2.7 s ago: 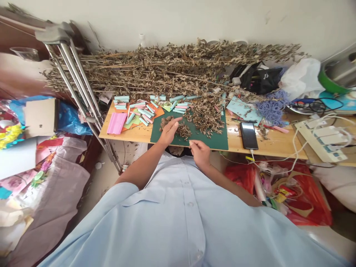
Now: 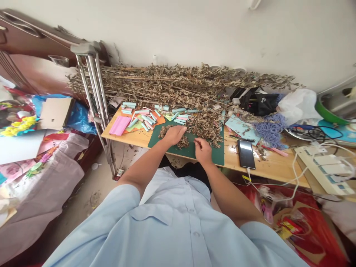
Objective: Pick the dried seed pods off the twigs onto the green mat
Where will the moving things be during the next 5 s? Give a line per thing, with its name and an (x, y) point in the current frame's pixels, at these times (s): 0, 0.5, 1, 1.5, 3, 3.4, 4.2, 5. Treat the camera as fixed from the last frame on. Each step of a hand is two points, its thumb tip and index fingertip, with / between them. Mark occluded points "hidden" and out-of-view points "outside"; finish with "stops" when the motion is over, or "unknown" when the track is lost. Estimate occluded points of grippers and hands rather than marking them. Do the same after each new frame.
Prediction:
left hand: (187, 128)/(186, 133) (191, 146)/(186, 132) (192, 147)/(191, 137) (191, 142)/(186, 140) (188, 144)/(187, 128) (181, 134)/(181, 134) (193, 144)/(188, 140) (188, 133)/(189, 131)

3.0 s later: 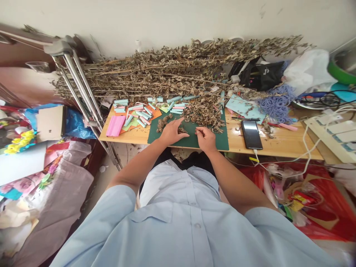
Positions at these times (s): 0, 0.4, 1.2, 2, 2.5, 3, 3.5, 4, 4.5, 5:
left hand: (188, 134)/(184, 118) (179, 125)/(179, 125) (194, 133)/(188, 130) (186, 122)/(187, 120) (188, 123)/(185, 124) (193, 131)/(188, 131) (192, 131)/(187, 131) (186, 136)/(184, 123) (184, 133)/(188, 126) (181, 134)/(187, 130)

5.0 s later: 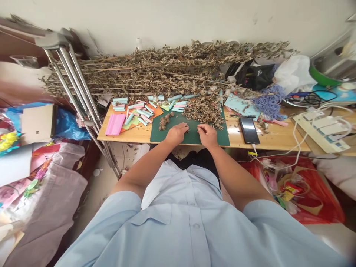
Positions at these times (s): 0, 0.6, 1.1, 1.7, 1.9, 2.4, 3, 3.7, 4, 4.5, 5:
left hand: (183, 132)/(189, 128) (185, 131)/(189, 127) (188, 133)/(190, 128) (187, 131)/(190, 128) (186, 131)/(190, 128) (179, 124)/(183, 117) (182, 129)/(185, 128) (180, 129)/(183, 128) (177, 127)/(180, 125) (179, 127)/(181, 128) (183, 133)/(184, 124)
right hand: (199, 128)/(197, 126) (192, 130)/(190, 130) (196, 129)/(194, 129) (197, 130)/(195, 130) (197, 140)/(195, 141) (194, 146)/(190, 145) (186, 132)/(184, 127) (188, 130)/(184, 129) (189, 128)/(187, 127) (186, 132)/(183, 131) (186, 131)/(183, 128)

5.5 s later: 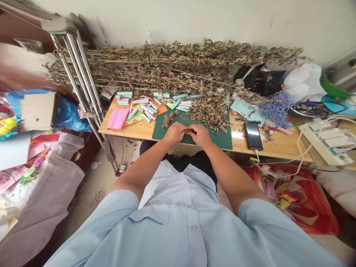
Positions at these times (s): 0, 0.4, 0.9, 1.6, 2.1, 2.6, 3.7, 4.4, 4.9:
right hand: (188, 132)/(187, 128) (190, 132)/(187, 131) (194, 128)/(193, 128) (189, 132)/(187, 130) (189, 131)/(187, 131) (189, 132)/(187, 132) (193, 129)/(190, 130) (189, 132)/(188, 132) (189, 132)/(186, 128)

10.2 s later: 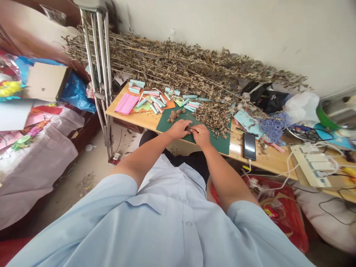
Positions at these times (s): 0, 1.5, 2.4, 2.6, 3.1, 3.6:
left hand: (188, 132)/(192, 123) (186, 126)/(189, 123) (190, 132)/(193, 123) (191, 131)/(193, 129) stops
right hand: (192, 129)/(190, 129) (193, 130)/(193, 124) (200, 128)/(201, 123) (196, 130)/(196, 125) (197, 130)/(196, 127) (197, 130)/(198, 125)

